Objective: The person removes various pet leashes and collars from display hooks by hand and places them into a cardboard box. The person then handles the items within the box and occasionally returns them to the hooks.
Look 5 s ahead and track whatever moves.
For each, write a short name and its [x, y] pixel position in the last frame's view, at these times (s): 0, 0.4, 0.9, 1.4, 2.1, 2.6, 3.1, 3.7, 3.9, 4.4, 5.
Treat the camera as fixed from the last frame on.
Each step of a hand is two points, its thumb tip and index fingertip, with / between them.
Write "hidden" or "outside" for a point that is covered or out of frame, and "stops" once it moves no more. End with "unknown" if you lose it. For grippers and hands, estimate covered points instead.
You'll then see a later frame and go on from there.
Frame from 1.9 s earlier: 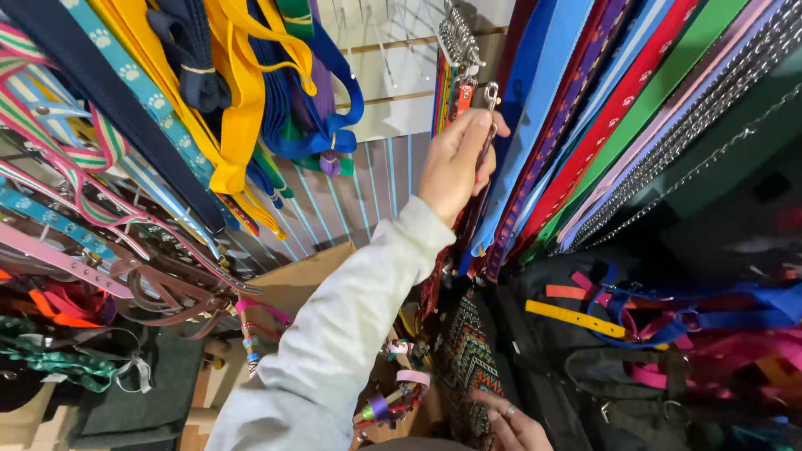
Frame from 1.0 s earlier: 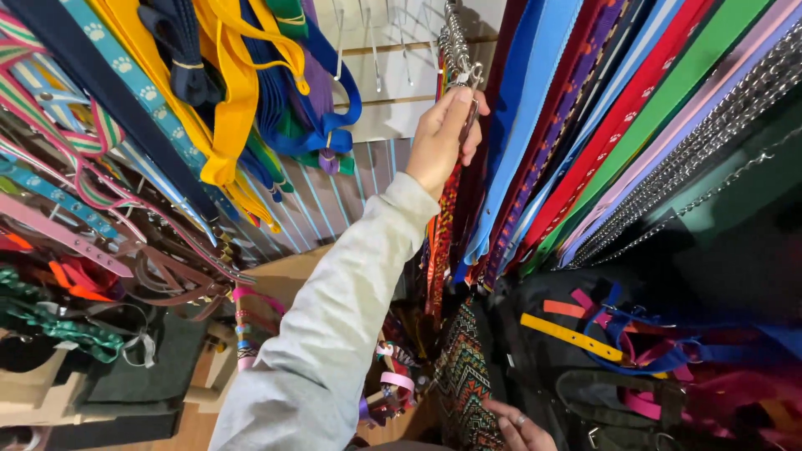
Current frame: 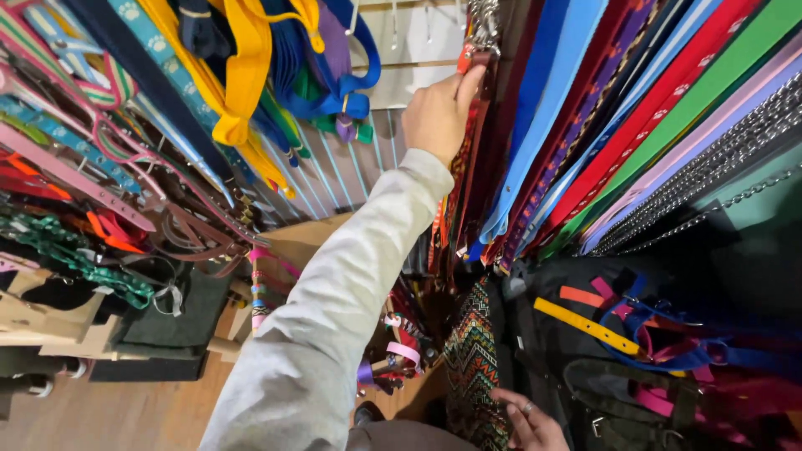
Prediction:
dark red-brown leash: [470, 169] [461, 129] stops
bright green leash: hidden [262, 357] [262, 357] [262, 357] [264, 358] [269, 358] [273, 365] [279, 380] [283, 395] [318, 429] [385, 421]
left hand: [483, 74]/[468, 110] [468, 184]/[466, 182] [373, 301]/[374, 302] [277, 366]/[263, 350] [260, 346]/[253, 331] [279, 352]/[273, 334] [276, 367]/[250, 348] [281, 383]/[267, 380] [292, 407]/[279, 406] outside [351, 339]/[387, 336]
right hand: [511, 405]/[494, 393] [483, 398]/[468, 388] [447, 407]/[436, 398] [396, 406]/[385, 397] [359, 423]/[351, 415] [354, 394]/[383, 361] [394, 383]/[409, 357] [360, 388]/[364, 385] [355, 396]/[354, 389] [304, 409]/[288, 399] outside/[366, 432]

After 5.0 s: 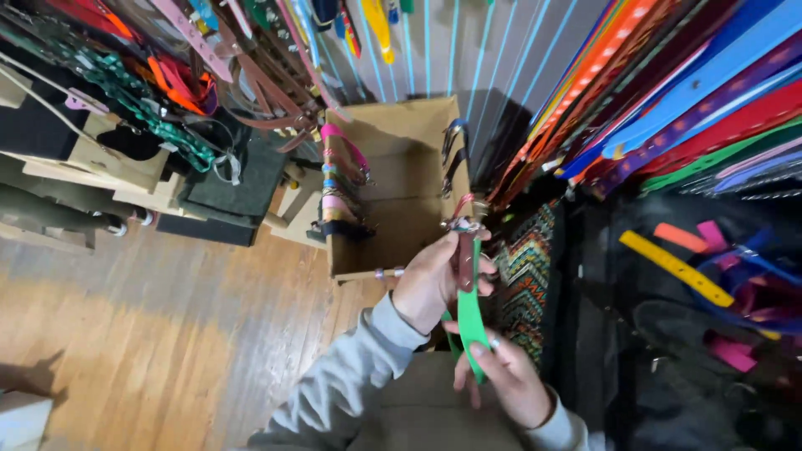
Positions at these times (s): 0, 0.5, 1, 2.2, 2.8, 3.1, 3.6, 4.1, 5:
bright green leash: [470, 319] [547, 299] [639, 167] [518, 134] [616, 1] stops
teal green leash: hidden hidden hidden hidden hidden hidden hidden [471, 227] [499, 230]
left hand: [452, 234]/[489, 237] [574, 201]/[591, 205] outside outside [506, 147]/[509, 141] [475, 227]/[476, 220] [469, 231]/[464, 220] [462, 221]/[458, 207] [466, 224]/[495, 231]
right hand: [473, 347]/[448, 326] [548, 320]/[520, 310] [604, 301]/[581, 278] [591, 305]/[580, 289] [539, 283]/[529, 268] [520, 278]/[510, 263] [505, 254]/[500, 244] [474, 238]/[474, 216] [511, 240]/[520, 220]

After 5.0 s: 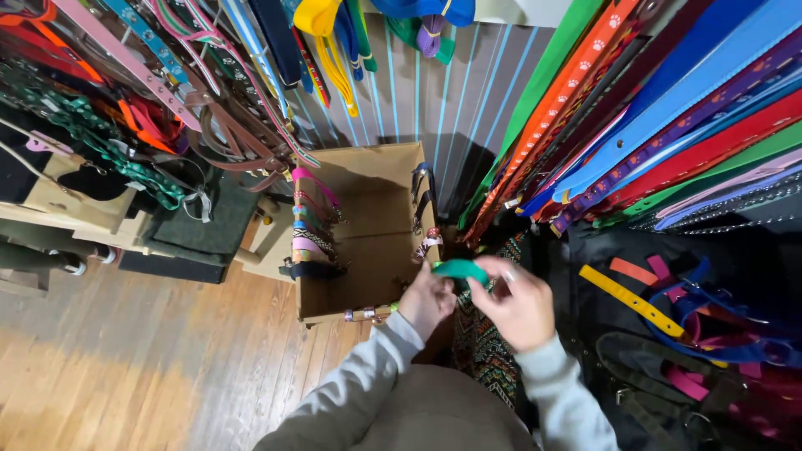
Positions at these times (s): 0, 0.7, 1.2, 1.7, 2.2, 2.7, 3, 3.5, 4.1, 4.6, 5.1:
teal green leash: [460, 269] [499, 297] [482, 279] [510, 220] [534, 168] [554, 54] stops
yellow-green patterned leash: hidden hidden hidden hidden hidden hidden hidden [442, 264] [456, 263] [459, 279] [474, 294]
left hand: [431, 262]/[460, 269] [460, 201]/[487, 201] [542, 140]/[558, 141] [651, 9]/outside outside [584, 7]/outside [505, 158]/[508, 152] [437, 276]/[435, 265] [449, 257]/[451, 255] [451, 301]/[468, 301] [437, 245]/[443, 250]
right hand: [470, 280]/[477, 261] [517, 359]/[526, 347] [502, 352]/[525, 316] [511, 357]/[535, 330] [520, 360]/[545, 337] [523, 370]/[546, 346] [514, 361]/[534, 333] [482, 335]/[493, 304] [457, 278]/[453, 273] [466, 283]/[468, 273] [498, 341]/[500, 327]

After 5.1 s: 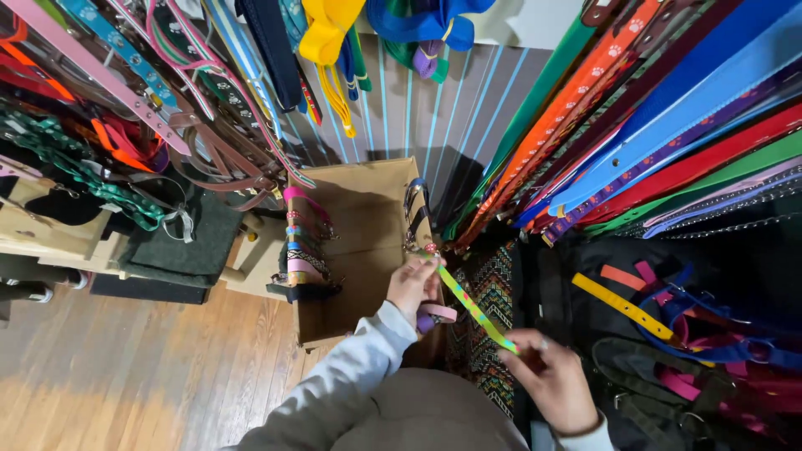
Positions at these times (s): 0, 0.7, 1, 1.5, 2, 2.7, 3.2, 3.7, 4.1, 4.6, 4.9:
yellow-green patterned leash: [474, 308] [491, 292] [493, 281] [498, 261] [481, 248] [500, 175] [516, 118] stops
left hand: [435, 262]/[442, 267] [454, 193]/[468, 194] [478, 166]/[494, 157] [533, 144]/[533, 134] [666, 11]/outside outside [581, 39]/[572, 16] [429, 301]/[428, 295] [367, 337]/[351, 322] [353, 342]/[339, 328] [366, 359]/[363, 343]
right hand: [503, 356]/[503, 342] [525, 378]/[519, 368] [516, 365]/[507, 360] [515, 354]/[510, 332] [504, 366]/[504, 342] unknown

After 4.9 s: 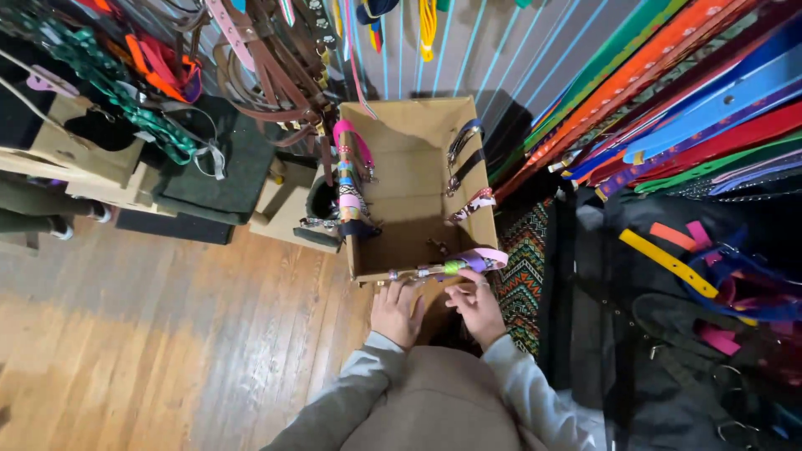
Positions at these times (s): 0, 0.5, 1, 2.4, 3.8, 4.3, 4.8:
rainbow striped leash: [452, 267] [456, 267] [457, 272] [533, 297] [638, 70] [584, 87] [616, 56]
left hand: [422, 298]/[420, 282] [452, 303]/[451, 274] [455, 290]/[460, 285] [580, 174]/[599, 186] outside outside outside
right hand: [449, 290]/[458, 271] [456, 292]/[460, 273] [463, 288]/[464, 274] [538, 356]/[541, 364] unknown

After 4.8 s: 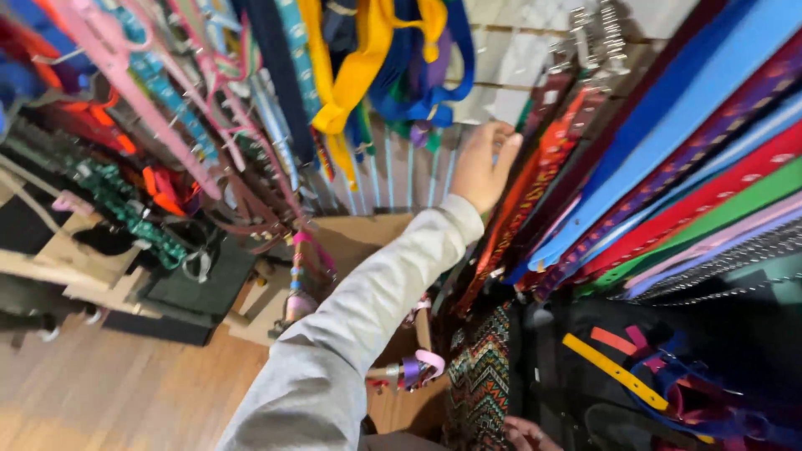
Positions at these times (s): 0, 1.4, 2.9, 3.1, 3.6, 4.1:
thin green patterned leash: hidden [300, 280] [216, 344] [274, 398] [366, 430] [420, 409]
left hand: [516, 139]/[510, 130] [301, 281]/[292, 278] [186, 363]/[199, 370] [235, 427]/[283, 401] [330, 366]/[350, 349] [372, 295]/[392, 298]
right hand: [512, 428]/[506, 418] outside [399, 450]/[388, 441] outside/[349, 437] outside outside

